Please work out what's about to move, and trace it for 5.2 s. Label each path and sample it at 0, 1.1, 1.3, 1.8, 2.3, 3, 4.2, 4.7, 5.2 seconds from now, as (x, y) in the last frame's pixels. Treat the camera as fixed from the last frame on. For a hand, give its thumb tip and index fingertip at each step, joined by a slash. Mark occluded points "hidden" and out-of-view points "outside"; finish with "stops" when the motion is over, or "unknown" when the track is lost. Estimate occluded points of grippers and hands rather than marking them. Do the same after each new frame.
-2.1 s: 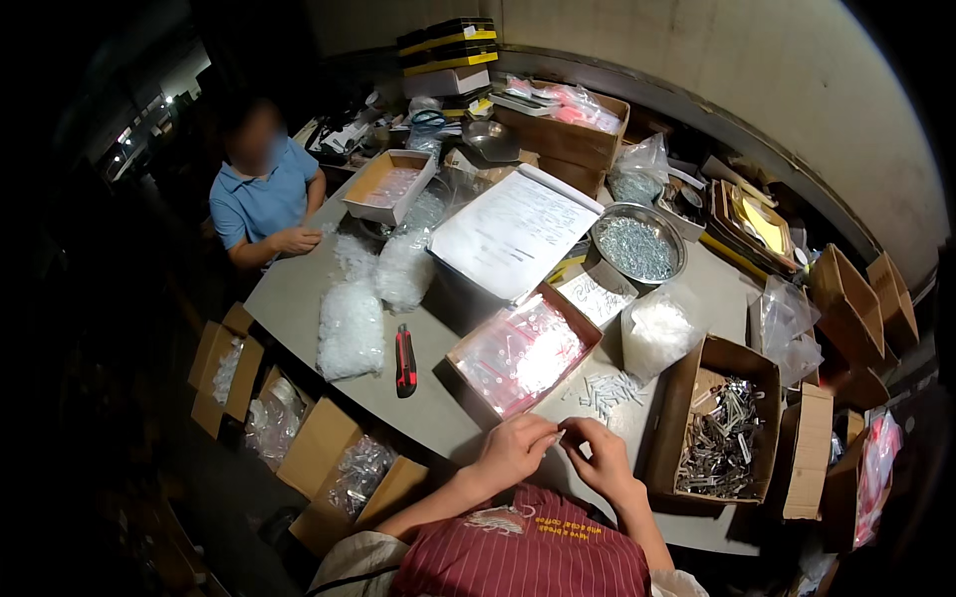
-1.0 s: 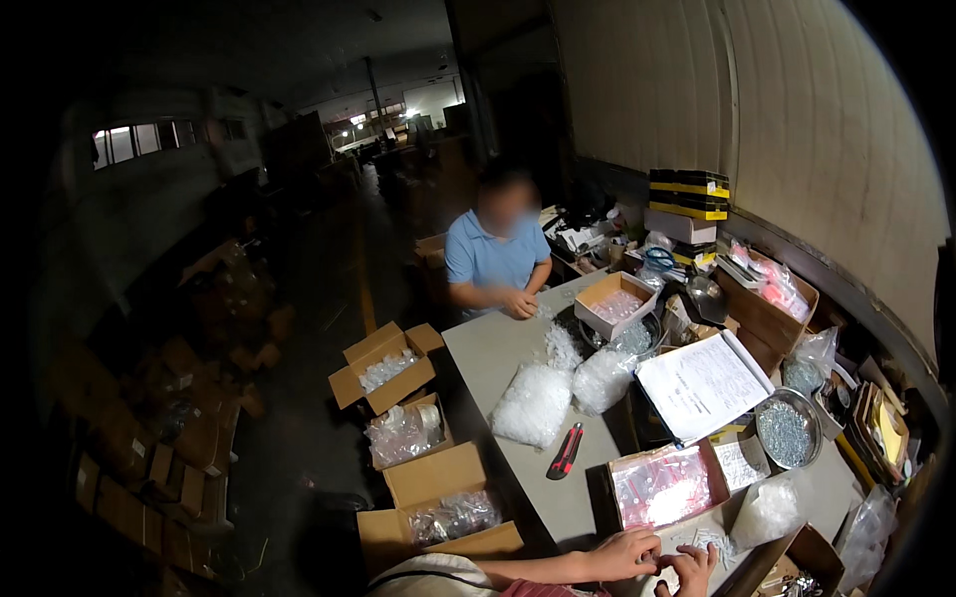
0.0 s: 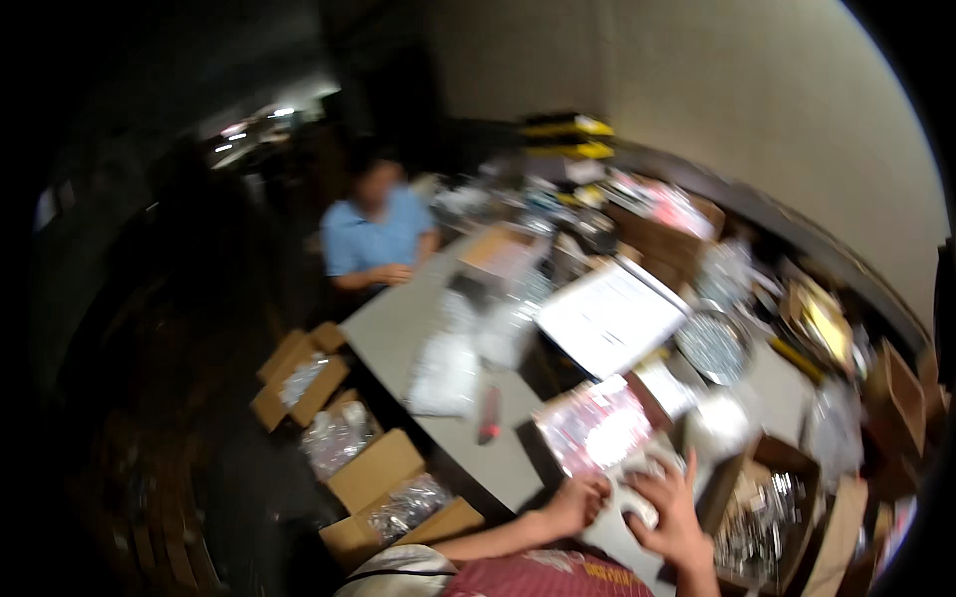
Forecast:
small clear zip bag with red stripe: (612, 487) (565, 505) (573, 501) (598, 487) (603, 516) (635, 518) (593, 508) stops
small bunch of white plastic wall plugs: hidden hidden hidden (659, 492) (657, 489) (645, 510) hidden hidden hidden
left hand: (602, 504)/(607, 494) (573, 513)/(573, 501) (579, 504)/(577, 493) (613, 494)/(613, 480) (611, 526)/(609, 512) (642, 530)/(646, 513) (603, 518)/(602, 513) stops
right hand: (628, 517)/(626, 484) outside outside/(675, 557) (648, 500)/(672, 489) (649, 499)/(661, 496) (651, 520)/(654, 505) (764, 463)/(767, 456) (728, 491)/(725, 482) (735, 473)/(740, 472)

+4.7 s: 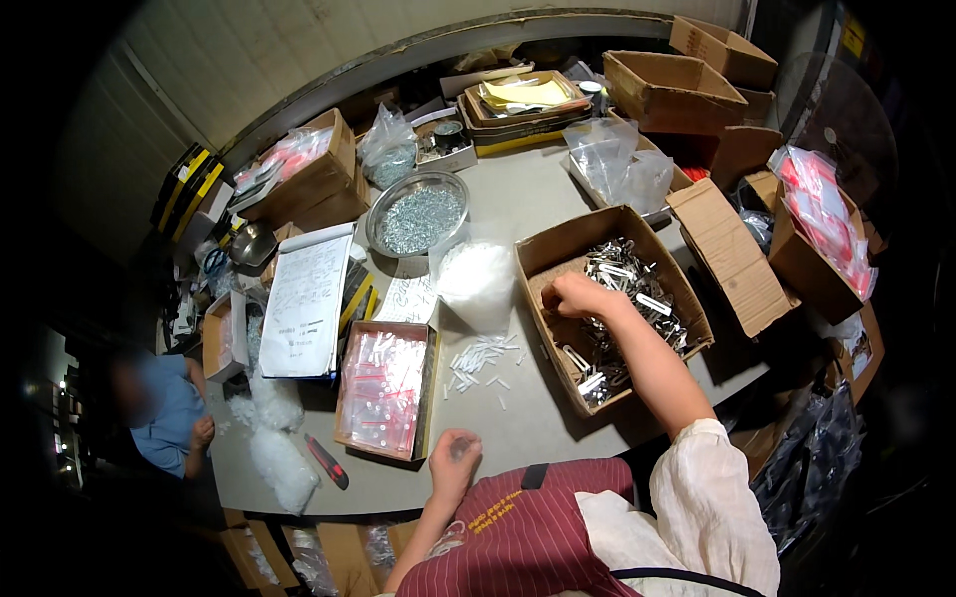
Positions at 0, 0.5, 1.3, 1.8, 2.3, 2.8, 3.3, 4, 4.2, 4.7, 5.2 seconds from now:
small clear zip bag with red stripe: (459, 446) (462, 444) (477, 422) (466, 427) (434, 437) (435, 443) (424, 448) (403, 416) (401, 422) (354, 451) (333, 523)
shiny slotted metal bracket: hidden hidden (483, 417) (474, 400) (453, 430) (450, 437) (448, 444) (421, 409) (421, 416) (378, 447) (335, 525)
left hand: (478, 445)/(472, 439) (480, 443)/(473, 436) (493, 421)/(480, 409) (459, 431)/(464, 413) (419, 429)/(421, 415) (423, 437)/(419, 435) (405, 437)/(407, 436) (390, 451)/(396, 435) (388, 455)/(393, 441) (363, 478)/(365, 466) (349, 537)/(347, 532)
right hand: (560, 308)/(549, 304) (546, 292)/(552, 286) (500, 431)/(474, 426) (460, 391)/(464, 381) (445, 420)/(445, 412) (438, 437)/(435, 425) (448, 436)/(448, 431) (411, 377)/(415, 382) (405, 384)/(407, 389) outside outside

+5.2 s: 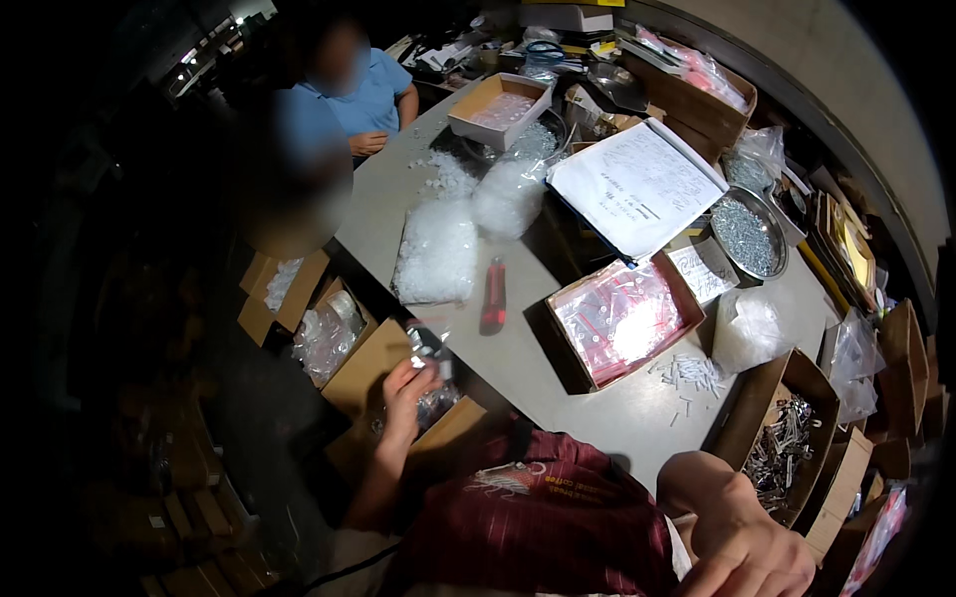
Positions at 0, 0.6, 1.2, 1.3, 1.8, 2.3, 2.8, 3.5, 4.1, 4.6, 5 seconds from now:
small clear zip bag with red stripe: hidden (637, 286) (630, 295) (607, 327) (603, 365) (624, 400) (617, 395) (614, 397) (613, 396) (613, 409) (613, 418)
left hand: (429, 372)/(429, 365) (401, 421)/(399, 411) (488, 332)/(497, 322) (541, 330)/(555, 321) (590, 379)/(589, 319) (614, 415)/(627, 367) (617, 390)/(628, 373) (618, 382)/(616, 375) (607, 405)/(616, 375) (610, 415)/(620, 405) (624, 427)/(624, 415)
right hand: outside (645, 299)/(656, 292) (630, 329)/(622, 313) (616, 362)/(604, 346) (607, 396)/(640, 332) (637, 389)/(656, 351) (625, 393)/(638, 356) (617, 407)/(621, 374) (625, 441)/(611, 402) (616, 456)/(605, 429) (697, 403)/(715, 387)

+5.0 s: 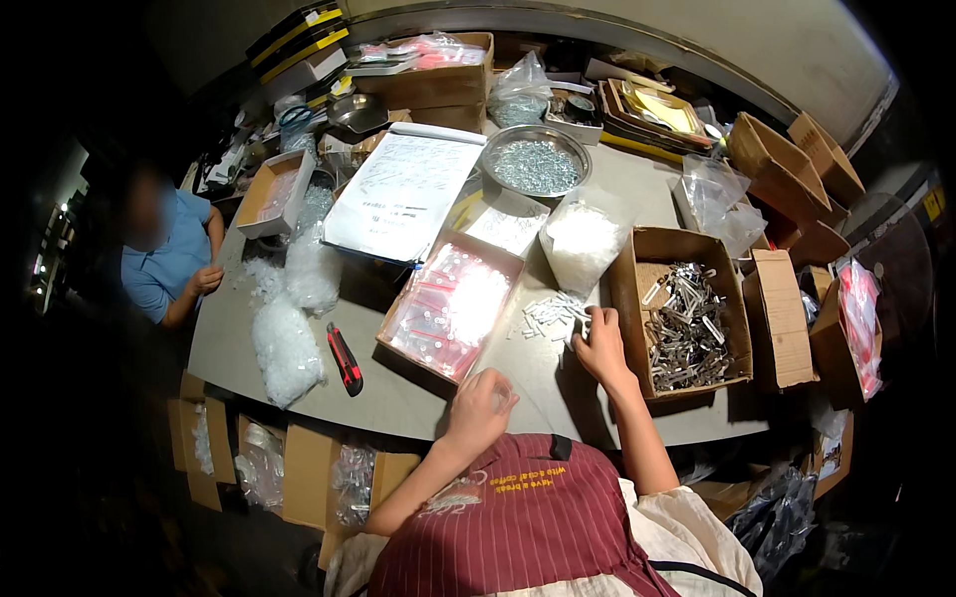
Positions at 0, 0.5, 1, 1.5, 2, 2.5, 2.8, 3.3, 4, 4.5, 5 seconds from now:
small clear zip bag with red stripe: (497, 397) (513, 396) (509, 395) (518, 396) (495, 386) (489, 394) (493, 398) (486, 397) (485, 402) (515, 385) (513, 380)
small bunch of white plastic wall plugs: (580, 318) (570, 327) (572, 348) (524, 391) hidden hidden hidden hidden hidden hidden hidden
left hand: (514, 398)/(504, 388) (528, 395)/(519, 387) (523, 397)/(516, 388) (532, 398)/(527, 384) (519, 394)/(517, 376) (512, 399)/(508, 387) (516, 401)/(512, 390) (507, 397)/(502, 386) (505, 397)/(501, 386) (530, 391)/(524, 380) (528, 386)/(523, 379)
right hand: (578, 334)/(587, 310) (579, 332)/(577, 321) (581, 359)/(584, 348) (539, 395)/(536, 379) (662, 287)/(664, 272) (669, 269)/(672, 265) (666, 275)/(666, 270) (683, 259)/(685, 247) (667, 263)/(661, 252) (655, 253)/(656, 253) (572, 365)/(570, 362)

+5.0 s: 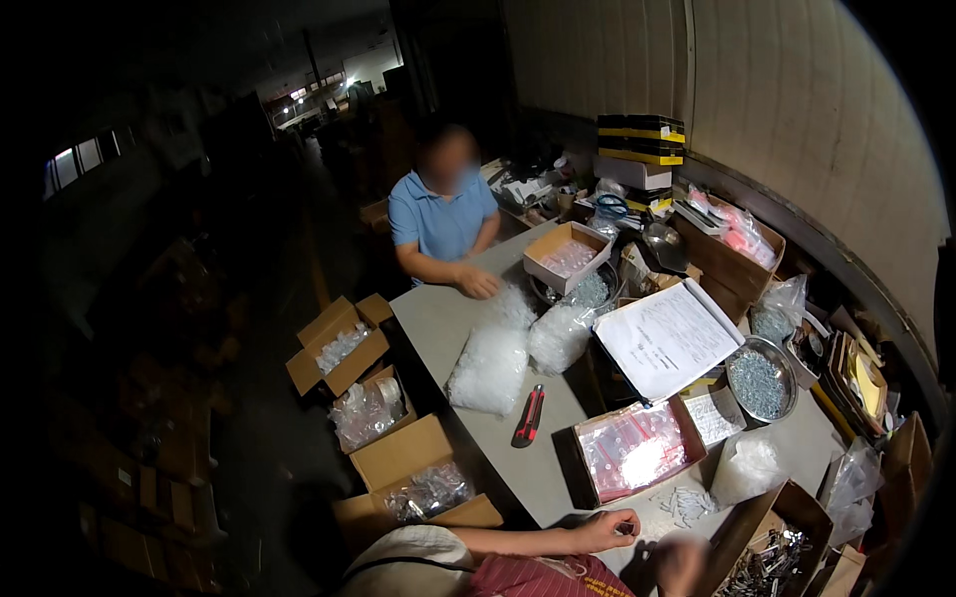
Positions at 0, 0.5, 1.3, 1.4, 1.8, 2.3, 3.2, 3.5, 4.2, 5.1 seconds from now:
small clear zip bag with red stripe: (624, 528) (621, 524) (527, 311) (562, 366) (642, 462) (619, 529) (626, 537) (616, 532) (610, 541) (621, 542)
shiny slotted metal bracket: hidden hidden (652, 560) (647, 555) (636, 551) (659, 553) (645, 540) (632, 548) (603, 545) (613, 548)
left hand: (630, 540)/(631, 533) (629, 536)/(631, 527) (530, 297)/(534, 292) (567, 344)/(572, 339) (649, 476)/(658, 465) (622, 538)/(630, 530) (622, 538)/(633, 526) (621, 534)/(628, 523) (618, 535)/(632, 527) (623, 528)/(631, 528)
right hand: (667, 549)/(668, 546) (655, 556)/(661, 555) (673, 551)/(679, 554) (673, 551)/(681, 553) (693, 545)/(698, 542) (671, 541)/(673, 537) (650, 532)/(651, 528) (643, 537)/(641, 539) (632, 533)/(641, 535) (648, 542)/(653, 533)

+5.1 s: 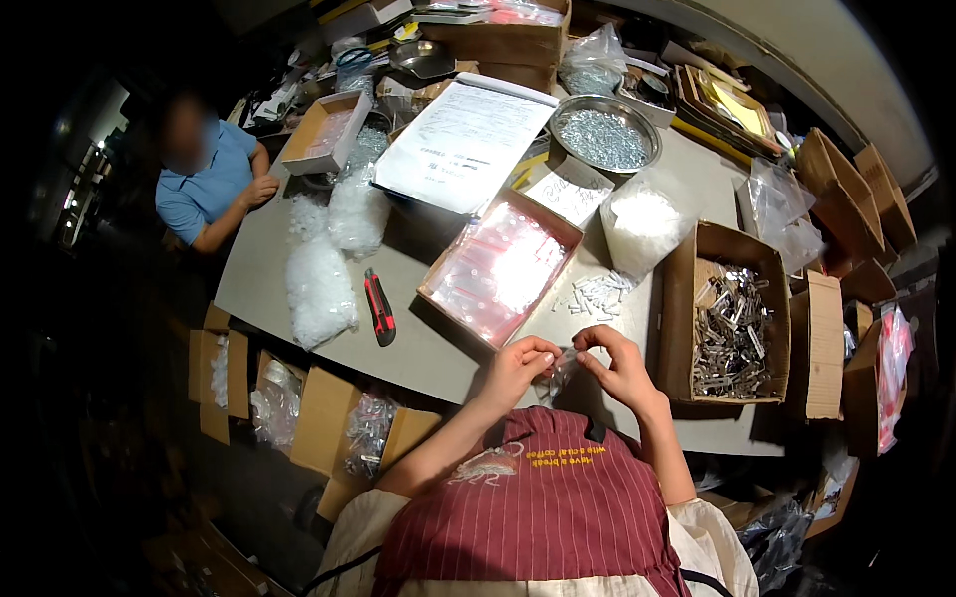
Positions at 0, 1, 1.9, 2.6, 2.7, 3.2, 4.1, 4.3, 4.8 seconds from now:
small clear zip bag with red stripe: (556, 373) (569, 368) (567, 375) (431, 348) (411, 348) (338, 407) hidden hidden hidden
small clear zip bag with red stripe: hidden hidden hidden hidden hidden hidden (473, 256) (470, 264) (487, 272)
shiny slotted metal bracket: (553, 382) (567, 378) hidden (442, 353) (422, 350) (351, 411) hidden hidden hidden
left hand: (548, 358)/(556, 352) (554, 354)/(554, 353) (563, 362)/(557, 358) (394, 338)/(399, 328) (370, 337)/(376, 328) (313, 407)/(321, 402) (499, 277)/(486, 273) (485, 281)/(484, 281) (469, 270)/(477, 263)
right hand: (583, 358)/(582, 346) (580, 362)/(582, 348) (570, 368)/(573, 370) (584, 327)/(584, 328) (584, 321)/(584, 322) (550, 348)/(544, 349) (552, 339)/(546, 337) (550, 345)/(544, 343) (537, 308)/(538, 275)

